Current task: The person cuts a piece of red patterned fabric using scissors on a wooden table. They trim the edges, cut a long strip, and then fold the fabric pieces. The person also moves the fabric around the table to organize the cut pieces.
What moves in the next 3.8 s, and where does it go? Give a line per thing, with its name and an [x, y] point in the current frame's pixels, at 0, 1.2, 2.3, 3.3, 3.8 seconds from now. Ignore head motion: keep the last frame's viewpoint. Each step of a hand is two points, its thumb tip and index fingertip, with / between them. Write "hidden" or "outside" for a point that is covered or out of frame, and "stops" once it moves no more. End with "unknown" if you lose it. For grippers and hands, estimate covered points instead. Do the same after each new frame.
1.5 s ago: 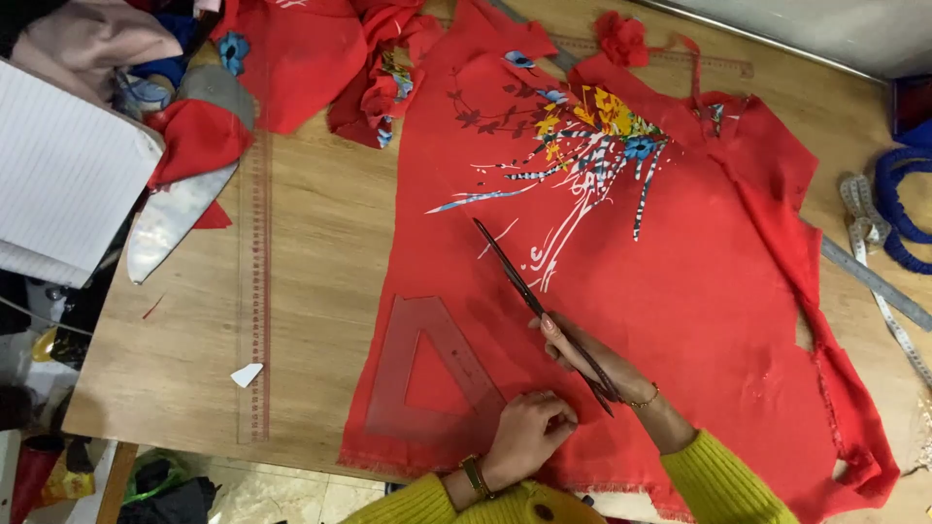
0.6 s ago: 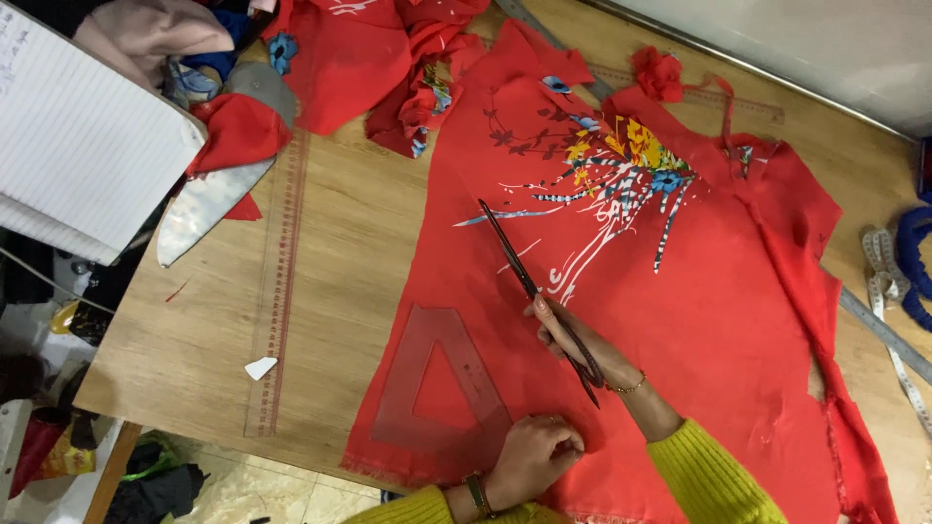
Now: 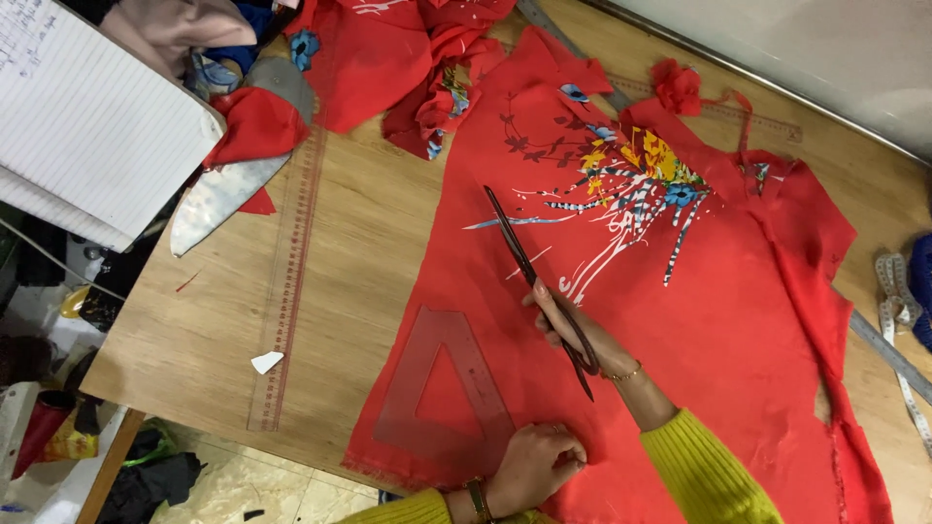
large dark tailor's scissors: [539, 288] [520, 256] [507, 235] [504, 231] [573, 306]
right hand: [538, 283]/[522, 310] [514, 245]/[506, 278] [502, 217]/[496, 258] [492, 209]/[495, 252] [565, 312]/[565, 325]

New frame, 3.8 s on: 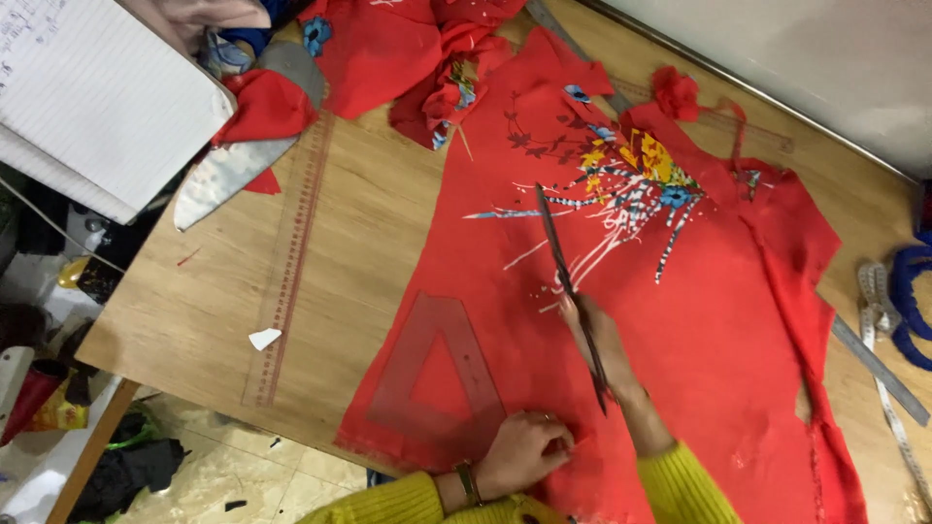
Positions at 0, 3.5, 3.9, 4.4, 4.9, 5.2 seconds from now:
large dark tailor's scissors: [571, 295] outside outside outside outside outside
large red floral fabric: [641, 298] [728, 348] stops
left hand: [570, 451]/[571, 449] outside outside stops
right hand: [563, 300]/[561, 314] outside outside outside outside outside

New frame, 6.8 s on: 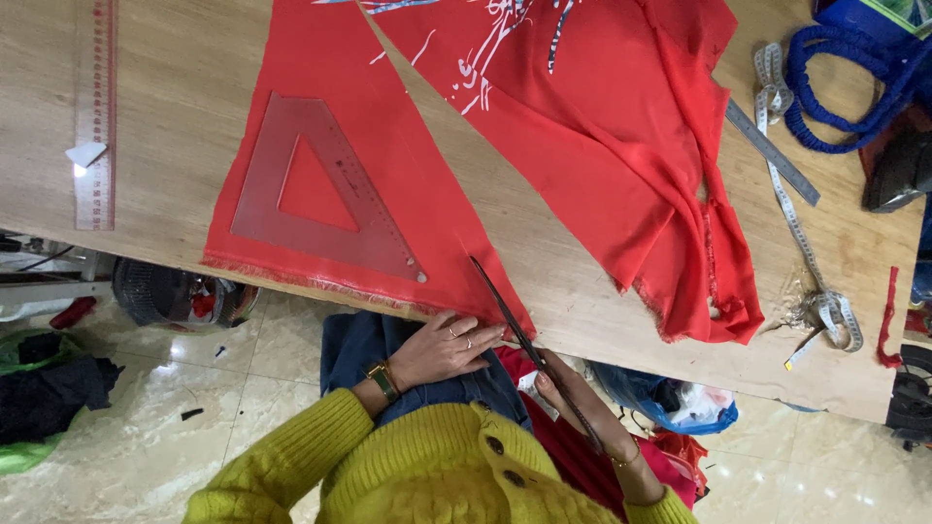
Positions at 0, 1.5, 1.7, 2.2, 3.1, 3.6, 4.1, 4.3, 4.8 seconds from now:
large dark tailor's scissors: [534, 357] [521, 341] [521, 339] [518, 336] [497, 305] [495, 298] [481, 274] [483, 276] [469, 251]
triangular red fabric piece: [357, 189] [352, 184] [351, 183] [348, 181] [338, 174] [334, 170] [324, 163] stops
left hand: [490, 364]/[504, 328] [475, 310]/[482, 304] [475, 311]/[482, 305] [475, 309]/[481, 304] [479, 314]/[484, 307] [480, 314]/[477, 313] [477, 315]/[471, 316] [475, 311]/[468, 316] [480, 317]/[471, 318]
right hand: [530, 375]/[516, 342] [524, 362]/[504, 329] [520, 359]/[500, 331] [515, 351]/[494, 333] [487, 307]/[498, 292] [491, 304]/[501, 294] [471, 281]/[470, 288] [477, 281]/[475, 296] [459, 255]/[466, 259]

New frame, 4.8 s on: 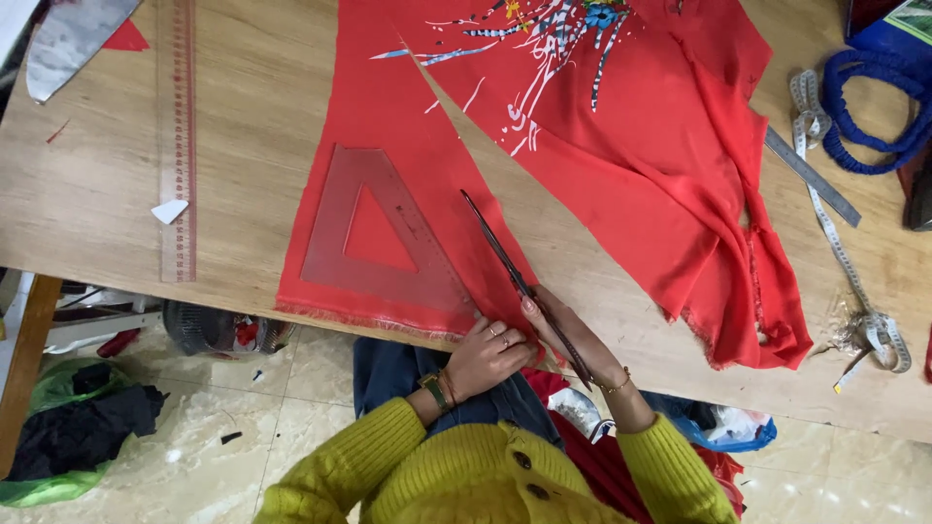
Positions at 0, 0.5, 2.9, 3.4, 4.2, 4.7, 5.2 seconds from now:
clear plastic triangle ruler: [376, 233] [376, 233] [393, 235] [286, 209] [193, 145] [181, 134] [181, 134]
triangular red fabric piece: [412, 227] [406, 226] [348, 257] [348, 257] [348, 257] [356, 241] [383, 224]
left hand: [536, 354]/[526, 354] [533, 353]/[525, 355] [424, 276]/[449, 250] [321, 190]/[327, 181] [218, 199]/[244, 167] [444, 254]/[434, 240] [463, 237]/[458, 233]

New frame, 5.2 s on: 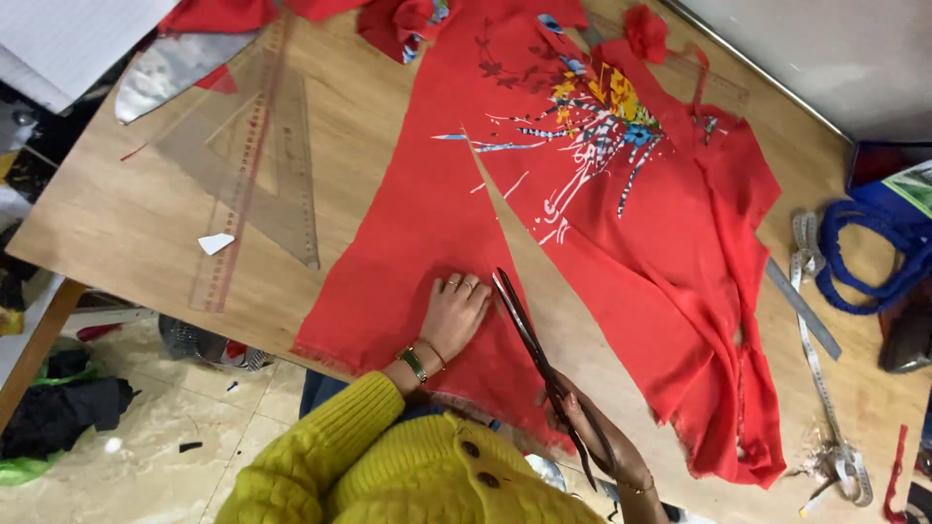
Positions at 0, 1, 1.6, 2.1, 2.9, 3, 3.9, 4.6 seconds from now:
large dark tailor's scissors: [549, 378] [520, 336] [526, 337] [521, 329] [526, 327] [527, 326] [510, 295] [498, 268]
right hand: [564, 395]/[530, 380] [532, 353]/[501, 350] [558, 352]/[525, 334] [531, 342]/[506, 354] [520, 338]/[502, 314] [521, 337]/[505, 306] [514, 301]/[497, 300] [500, 271]/[493, 300]

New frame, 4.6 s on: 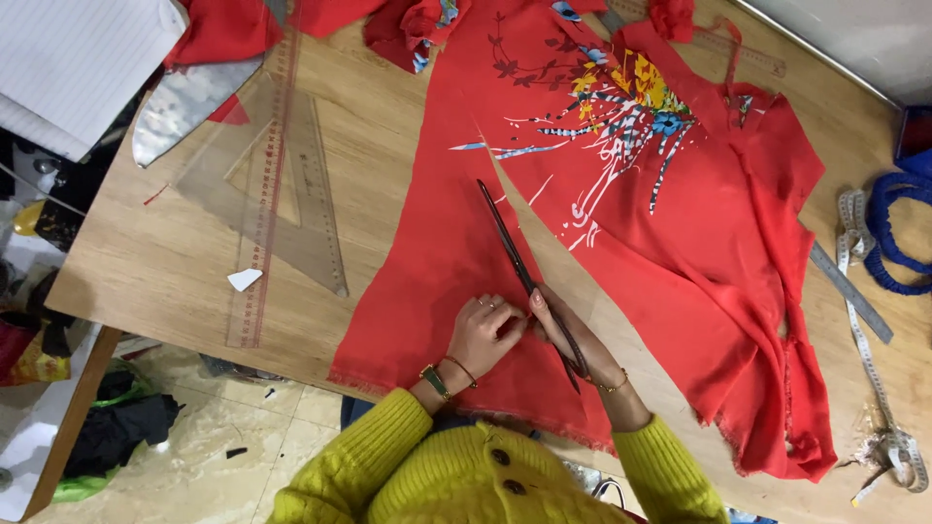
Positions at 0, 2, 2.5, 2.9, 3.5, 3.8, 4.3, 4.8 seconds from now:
large dark tailor's scissors: [529, 285] [492, 204] [492, 199] [483, 185] [480, 179] [478, 175] [478, 176] [471, 170]
right hand: [532, 290]/[525, 318] [493, 220]/[504, 242] [486, 200]/[497, 225] [481, 186]/[489, 215] [474, 176]/[483, 203] [469, 170]/[485, 201] [471, 171]/[479, 199] [464, 163]/[473, 192]

